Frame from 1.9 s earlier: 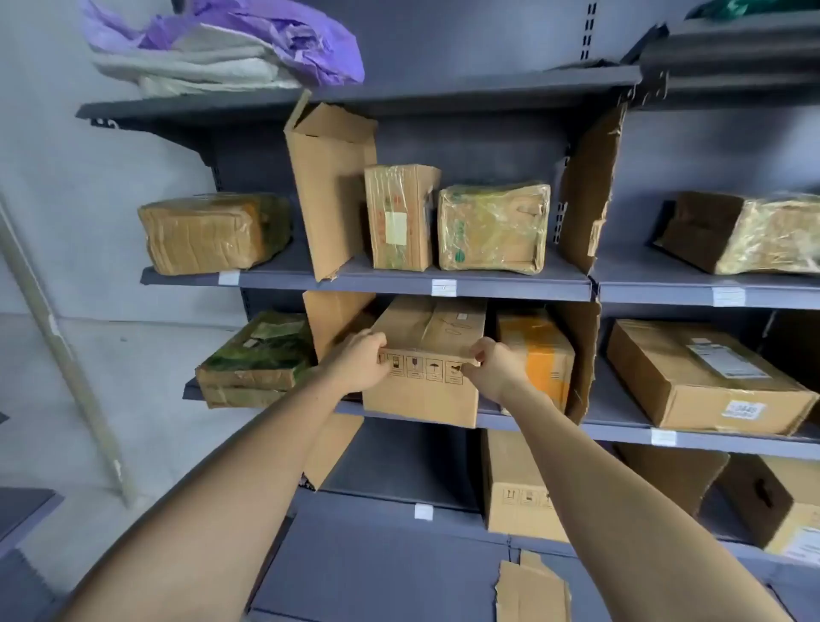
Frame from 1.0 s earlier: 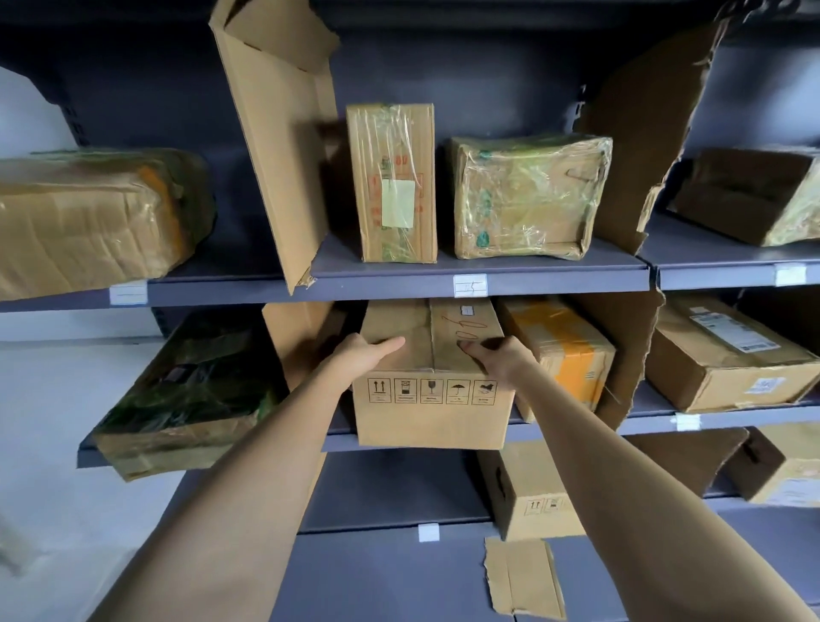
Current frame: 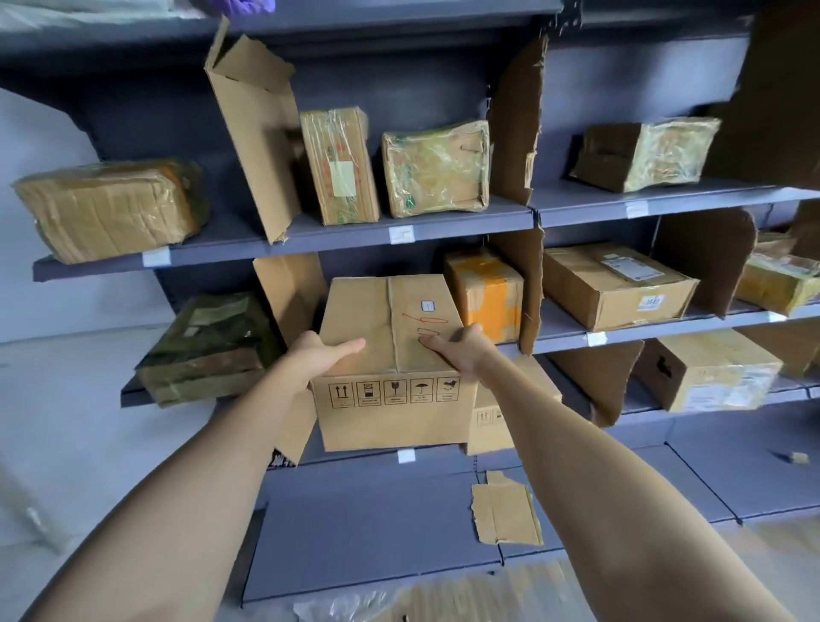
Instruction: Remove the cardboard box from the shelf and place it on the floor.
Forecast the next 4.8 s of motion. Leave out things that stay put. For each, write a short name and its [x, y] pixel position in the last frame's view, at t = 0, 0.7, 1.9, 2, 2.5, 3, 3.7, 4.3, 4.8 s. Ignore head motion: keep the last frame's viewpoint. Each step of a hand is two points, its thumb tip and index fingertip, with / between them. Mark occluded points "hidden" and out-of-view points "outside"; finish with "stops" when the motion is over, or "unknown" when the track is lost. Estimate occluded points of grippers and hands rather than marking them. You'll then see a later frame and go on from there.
cardboard box with red scribble and small white sticker: [392, 355] [403, 498] [599, 543] [627, 539] [742, 567] [797, 524] outside outside outside
left hand: [365, 339]/[326, 344] [372, 481]/[313, 480] [578, 519]/[507, 472] [606, 514]/[534, 465] [717, 527]/[652, 489] [776, 485]/[725, 461] outside outside outside
right hand: [425, 339]/[459, 338] [435, 483]/[472, 454] [642, 541]/[689, 564] [671, 545]/[717, 571] [799, 593]/outside outside outside outside outside

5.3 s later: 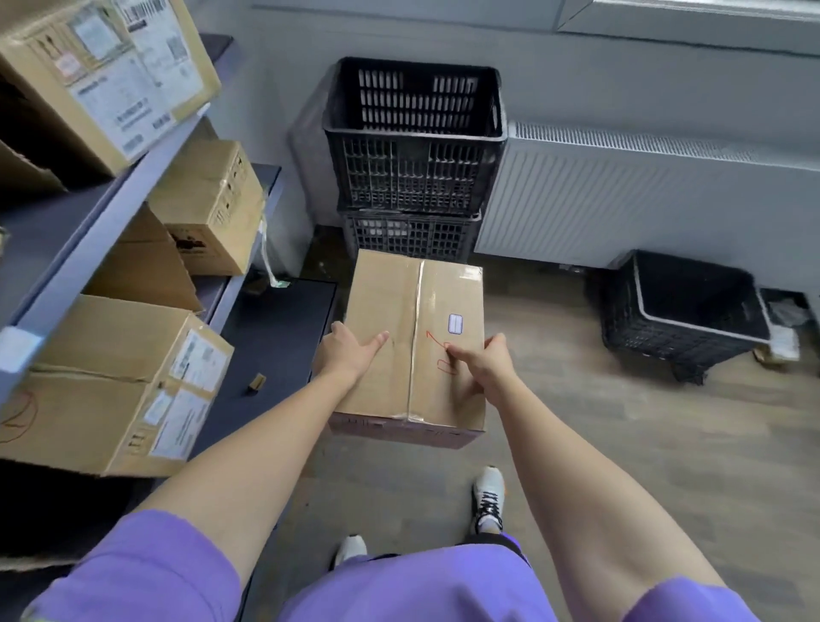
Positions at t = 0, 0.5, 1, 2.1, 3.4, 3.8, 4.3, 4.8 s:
cardboard box with red scribble and small white sticker: [415, 346] [412, 303] [389, 266] [394, 294] [377, 310] stops
left hand: [386, 331]/[343, 336] [398, 289]/[360, 312] [374, 257]/[342, 288] [395, 291]/[391, 315] [379, 316]/[371, 330] [387, 318]/[379, 329] [383, 290]/[370, 301] [399, 222]/[381, 234]
right hand: [443, 343]/[477, 345] [448, 281]/[468, 273] [414, 240]/[431, 229] [401, 270]/[393, 260] [386, 292]/[380, 282] [393, 300]/[387, 294] [389, 280]/[375, 272] [400, 223]/[377, 216]

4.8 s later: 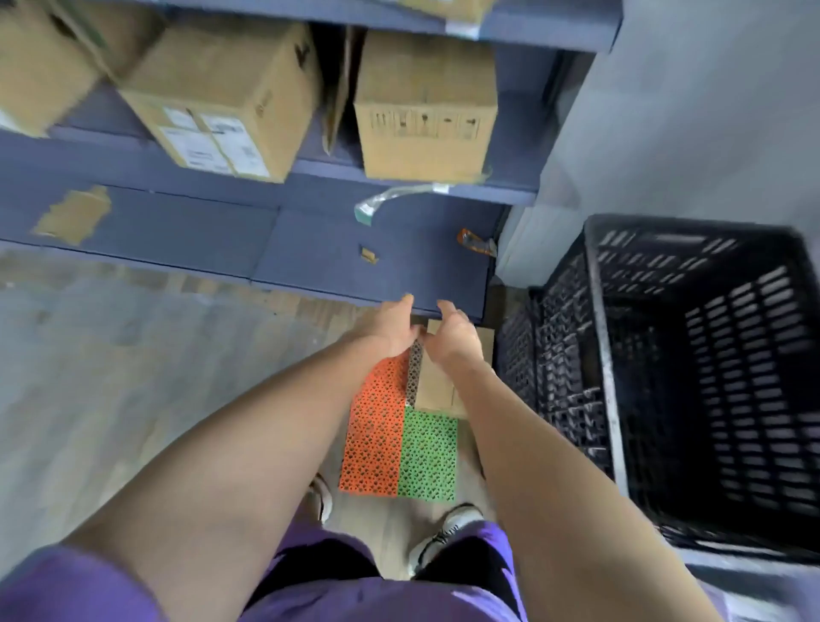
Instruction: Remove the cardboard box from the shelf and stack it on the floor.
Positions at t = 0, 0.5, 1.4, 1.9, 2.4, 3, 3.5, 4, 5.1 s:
left hand: [420, 328]/[406, 307] [256, 257]/[245, 223] outside outside outside outside outside outside outside
right hand: [419, 329]/[441, 302] [288, 276]/[313, 226] outside outside outside outside outside outside outside

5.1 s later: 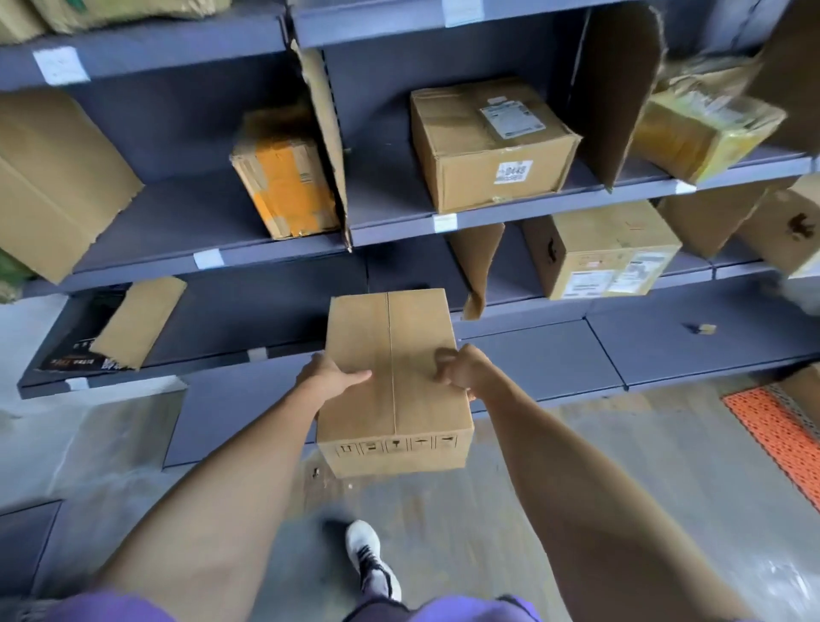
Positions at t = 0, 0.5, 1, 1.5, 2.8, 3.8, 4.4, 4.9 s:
plain cardboard box with printed handling symbols: [393, 378] [542, 421] [748, 449] outside outside [779, 420] [776, 417] [783, 420]
left hand: [373, 372]/[324, 363] [552, 409]/[483, 377] [798, 429]/[716, 358] outside outside outside/[788, 404] [808, 420]/[785, 418] [811, 422]/[788, 411]
right hand: [439, 376]/[447, 362] [614, 433]/[651, 430] outside outside outside outside outside outside

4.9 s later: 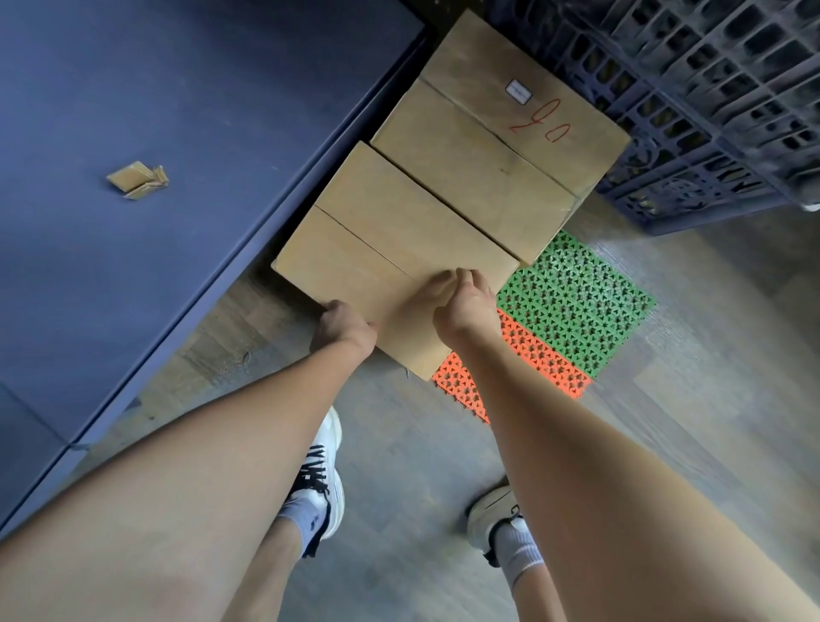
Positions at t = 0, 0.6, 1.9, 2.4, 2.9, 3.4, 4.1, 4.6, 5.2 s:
plain cardboard box with printed handling symbols: [395, 260] [320, 306] stops
left hand: [371, 323]/[336, 315] [378, 324]/[358, 298] unknown
right hand: [455, 308]/[459, 272] [476, 337]/[479, 278] unknown

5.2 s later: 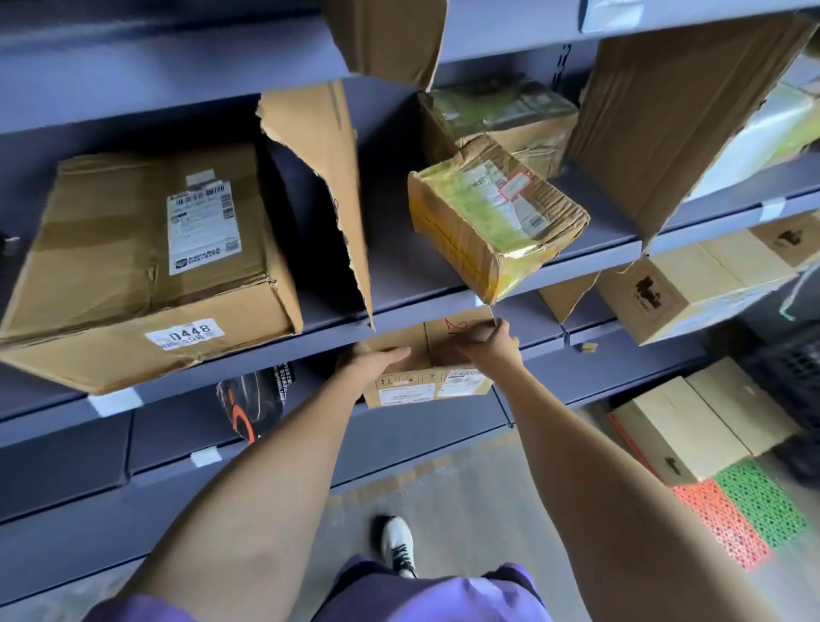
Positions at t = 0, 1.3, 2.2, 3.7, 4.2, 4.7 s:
cardboard box with white shipping labels and red mark: [427, 359] [487, 406] outside outside outside outside
left hand: [412, 347]/[361, 345] [498, 466]/[424, 397] outside/[711, 585] outside outside outside
right hand: [452, 338]/[493, 325] [555, 471]/[596, 460] outside outside outside outside

